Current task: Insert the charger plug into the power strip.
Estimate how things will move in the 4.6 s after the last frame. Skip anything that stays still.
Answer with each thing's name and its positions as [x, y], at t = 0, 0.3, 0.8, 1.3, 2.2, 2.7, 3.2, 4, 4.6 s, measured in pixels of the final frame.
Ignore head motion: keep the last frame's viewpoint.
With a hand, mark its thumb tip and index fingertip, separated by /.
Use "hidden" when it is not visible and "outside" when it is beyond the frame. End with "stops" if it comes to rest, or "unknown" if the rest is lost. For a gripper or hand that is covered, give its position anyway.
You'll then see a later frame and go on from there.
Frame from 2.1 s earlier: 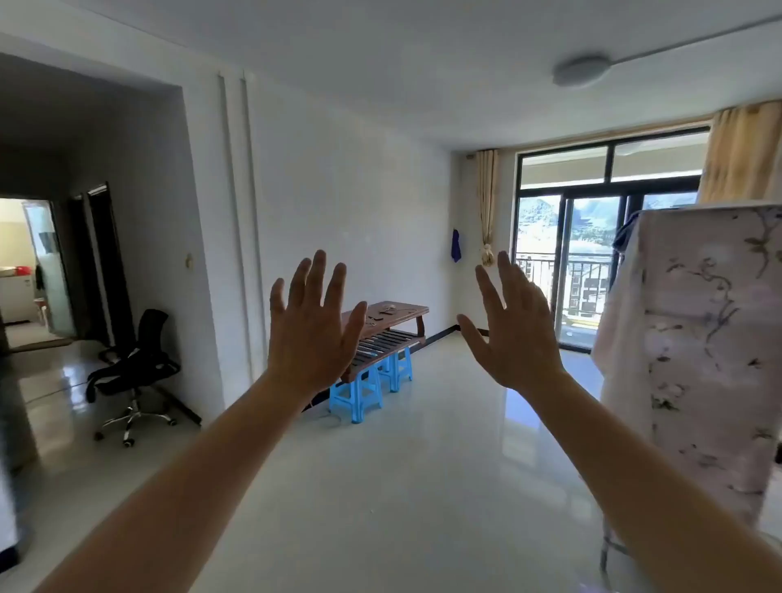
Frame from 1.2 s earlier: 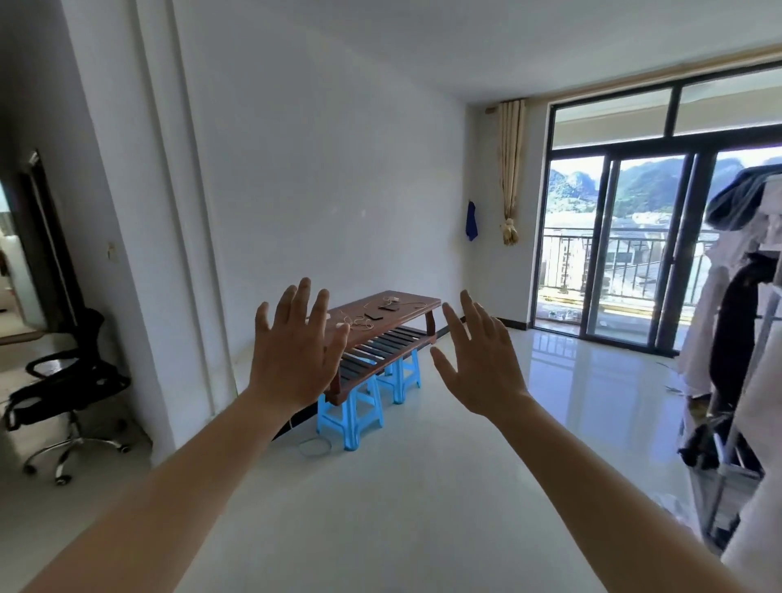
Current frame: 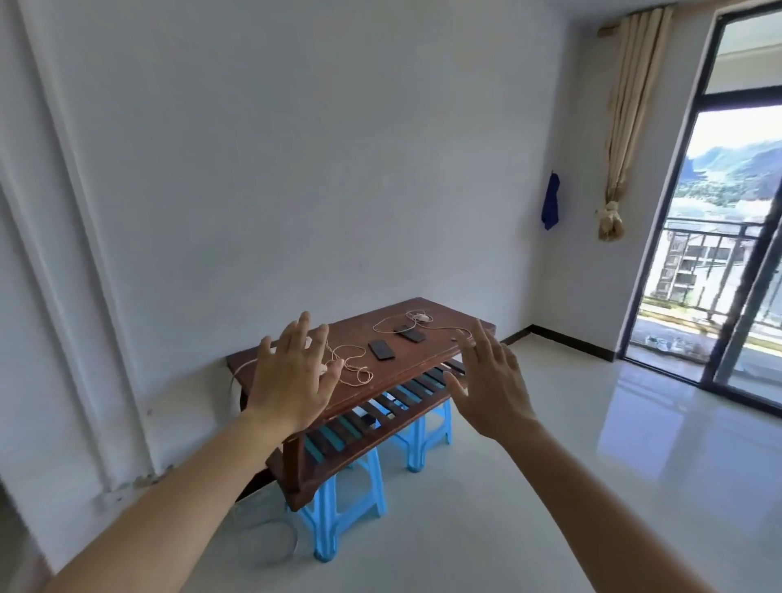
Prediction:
white charger plug: hidden hidden [321, 370] [321, 370] [311, 343] [299, 342] [292, 344] [290, 338] [286, 338]
white charging cable: [351, 366] [351, 366] [351, 366] [351, 366] [345, 364] [341, 360] stops
left hand: [339, 358]/[321, 332] [343, 316]/[328, 303] [346, 317]/[333, 306] [305, 353]/[291, 347] [287, 358]/[275, 349] [289, 360]/[275, 352] stops
right hand: [444, 377]/[460, 335] [412, 331]/[419, 304] [403, 312]/[406, 297] [338, 332]/[333, 321] [311, 342]/[311, 337] [302, 342]/[298, 337] [295, 341]/[289, 340] [293, 336]/[289, 336] [283, 334]/[284, 339]

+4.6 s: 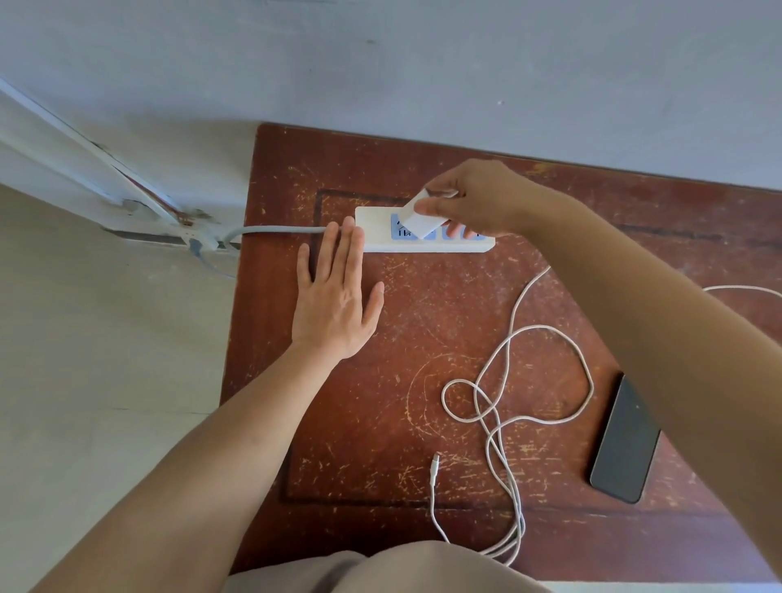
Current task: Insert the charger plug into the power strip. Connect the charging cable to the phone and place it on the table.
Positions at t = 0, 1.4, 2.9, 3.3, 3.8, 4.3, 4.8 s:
white charger plug: [422, 215] hidden [404, 227] stops
white charging cable: [495, 416] [490, 432] [547, 464] [550, 469] [577, 507] [602, 529] [628, 557]
black smartphone: [627, 440] [627, 440] [627, 440] [714, 488] outside [739, 540] [681, 482]
left hand: [380, 281]/[355, 228] [380, 287]/[346, 232] [685, 472]/[655, 394] [658, 462]/[641, 385] [712, 487]/[671, 462] outside/[756, 467] [761, 469]/[707, 382]
right hand: [418, 201]/[417, 208] [391, 233]/[406, 177] [700, 555]/[688, 550] [706, 547]/[691, 538] [729, 516]/[692, 513] [743, 536]/[710, 546] [764, 567]/[719, 567]

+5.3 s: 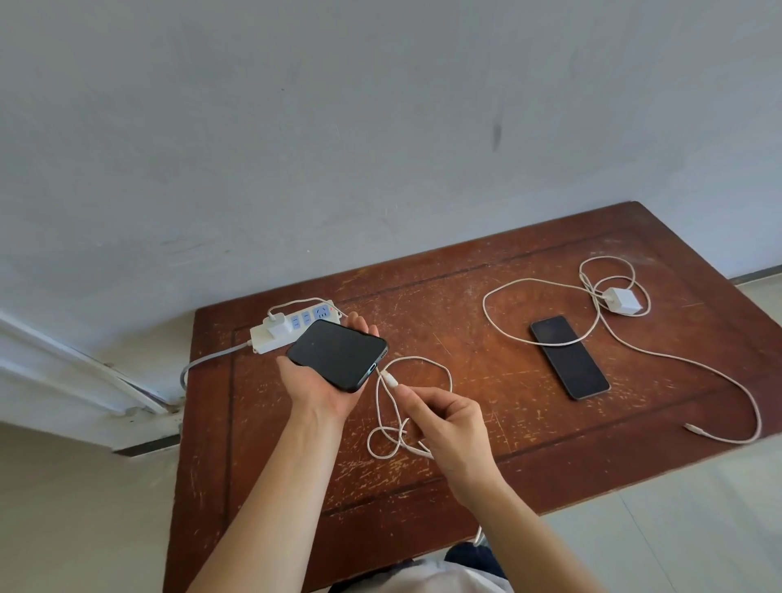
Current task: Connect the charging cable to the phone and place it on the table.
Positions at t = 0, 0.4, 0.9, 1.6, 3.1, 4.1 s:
white charging cable: [398, 430] [396, 432] [402, 435] [401, 442] [403, 445] [381, 446]
left hand: [299, 333]/[345, 315] [299, 321]/[346, 307] [284, 315]/[350, 301] [285, 319]/[357, 307] [289, 320]/[354, 316] [289, 353]/[325, 343]
right hand: [401, 387]/[393, 395] [393, 384]/[387, 390] [396, 382]/[391, 395] [399, 393]/[395, 407] [410, 377]/[396, 387] [375, 394]/[363, 382]

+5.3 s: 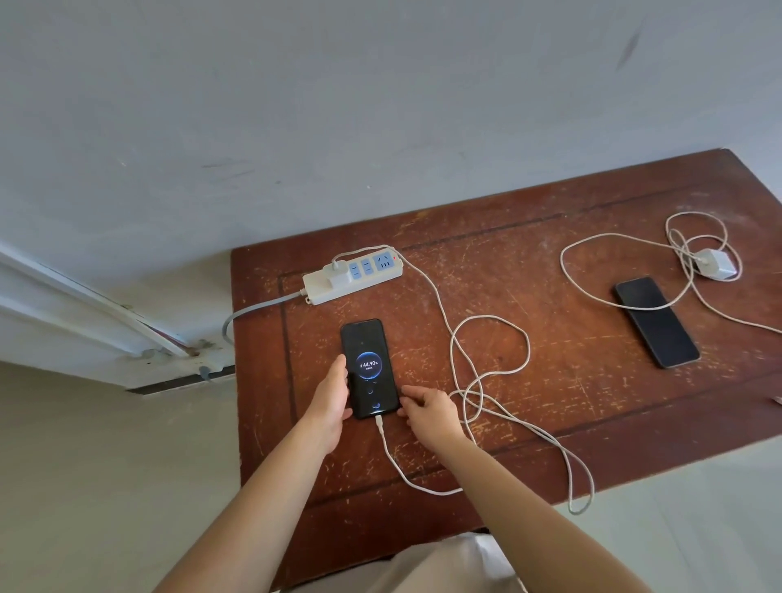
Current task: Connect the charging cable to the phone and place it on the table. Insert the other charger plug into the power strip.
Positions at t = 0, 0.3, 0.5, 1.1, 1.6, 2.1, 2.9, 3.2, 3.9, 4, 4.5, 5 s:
white charger plug: [715, 263] [715, 263] [715, 263] [715, 263] [715, 263] [706, 263] [767, 338] [715, 336] [457, 274] [439, 272] [402, 260] [389, 258]
white charging cable: [689, 275] [689, 275] [689, 275] [689, 275] [689, 275] [689, 275] outside [781, 277] [698, 264] [698, 259] [676, 253] [666, 243]
left hand: [344, 357]/[354, 368] [369, 339]/[356, 332] [460, 327]/[428, 299] [727, 358]/[686, 314] [679, 299]/[628, 272] [645, 285]/[593, 277] [674, 382]/[623, 346] [604, 373]/[560, 337] [395, 324]/[370, 301] [382, 320]/[363, 295] [357, 274]/[347, 251] [355, 279]/[349, 253]
right hand: [407, 397]/[402, 385] [470, 359]/[476, 343] [573, 353]/[597, 325] outside [764, 310]/[768, 282] [710, 274]/[705, 248] [777, 337]/[753, 314] [721, 338]/[702, 311] [458, 279]/[456, 281] [444, 281]/[441, 283] [403, 273]/[408, 250] [399, 267]/[385, 240]

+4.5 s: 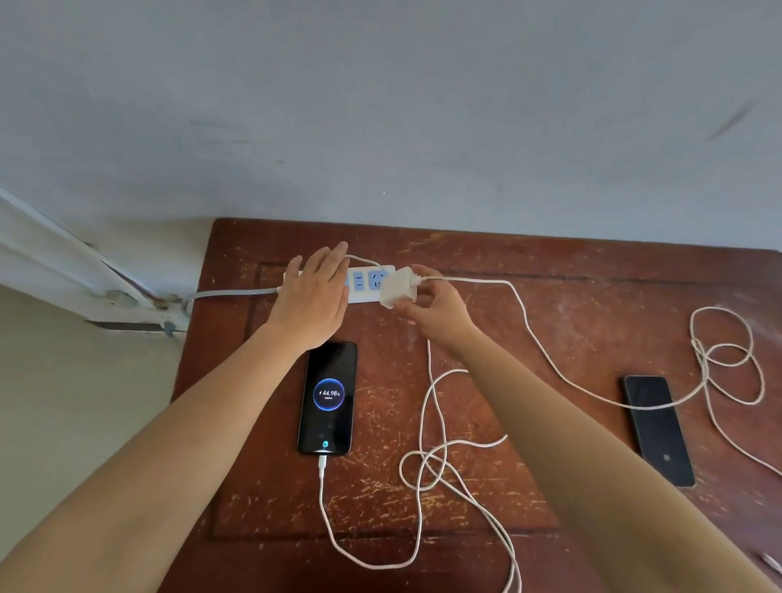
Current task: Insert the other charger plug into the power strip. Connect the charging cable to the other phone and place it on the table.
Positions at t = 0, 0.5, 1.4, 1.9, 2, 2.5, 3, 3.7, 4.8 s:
white charger plug: [398, 287] [384, 281] stops
white charging cable: [705, 367] [696, 348] [691, 347] [691, 347] [691, 347] [691, 347] [691, 347] [691, 347] [695, 357]
black smartphone in clear case: [659, 429] [659, 429] [659, 429] [659, 429] [659, 429] [659, 429] [659, 429] [655, 431] [715, 459]
left hand: [343, 290]/[340, 259] [340, 294]/[341, 263] [306, 312]/[303, 286] [309, 315]/[304, 284] [309, 316]/[305, 284] [355, 350]/[346, 319] [610, 438]/[609, 383] [588, 444]/[587, 411] [748, 398]/[753, 440]
right hand: [395, 304]/[409, 277] [392, 295]/[385, 260] [378, 293]/[385, 262] [372, 296]/[386, 256] [372, 295]/[385, 255] [453, 354]/[469, 317] [716, 519]/[720, 486] [659, 481]/[692, 449] outside/[778, 538]

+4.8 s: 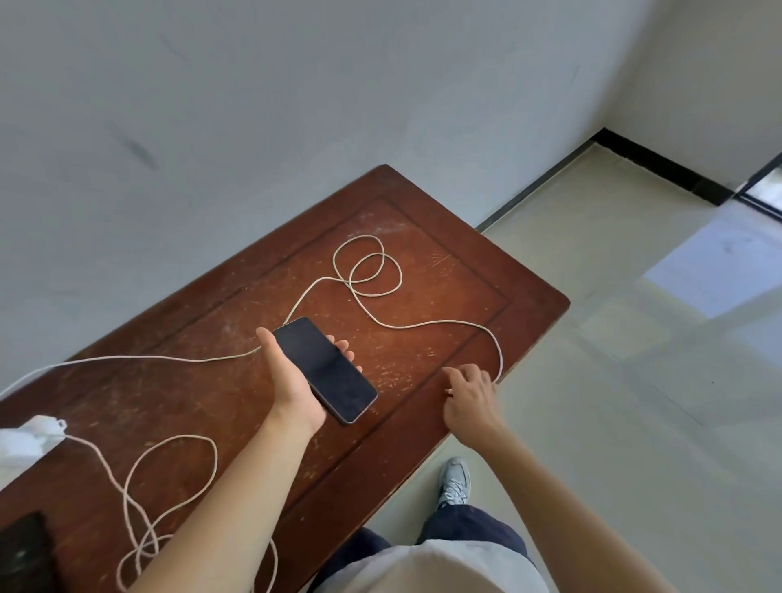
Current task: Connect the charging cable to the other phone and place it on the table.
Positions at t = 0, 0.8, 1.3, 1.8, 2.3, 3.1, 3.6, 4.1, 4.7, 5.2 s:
white charging cable: [351, 284] [340, 283] [334, 287] stops
black smartphone in clear case: [325, 369] [258, 335] [242, 334] [243, 329] [242, 318] [245, 320] [250, 320] [259, 324] [264, 328] [268, 336]
left hand: [263, 329]/[330, 339] [161, 328]/[251, 293] [144, 335]/[234, 287] [141, 323]/[235, 279] [141, 309]/[233, 270] [151, 310]/[235, 272] [151, 300]/[247, 271] [159, 305]/[256, 277] [166, 297]/[268, 277] [171, 305]/[275, 286]
right hand: [453, 399]/[448, 370] [357, 339]/[330, 346] [321, 362]/[303, 367] [305, 356]/[295, 377] [313, 330]/[308, 357] [306, 340]/[302, 373] [307, 350]/[305, 378] [310, 352]/[307, 374] [332, 335]/[316, 359] [337, 347]/[320, 365]

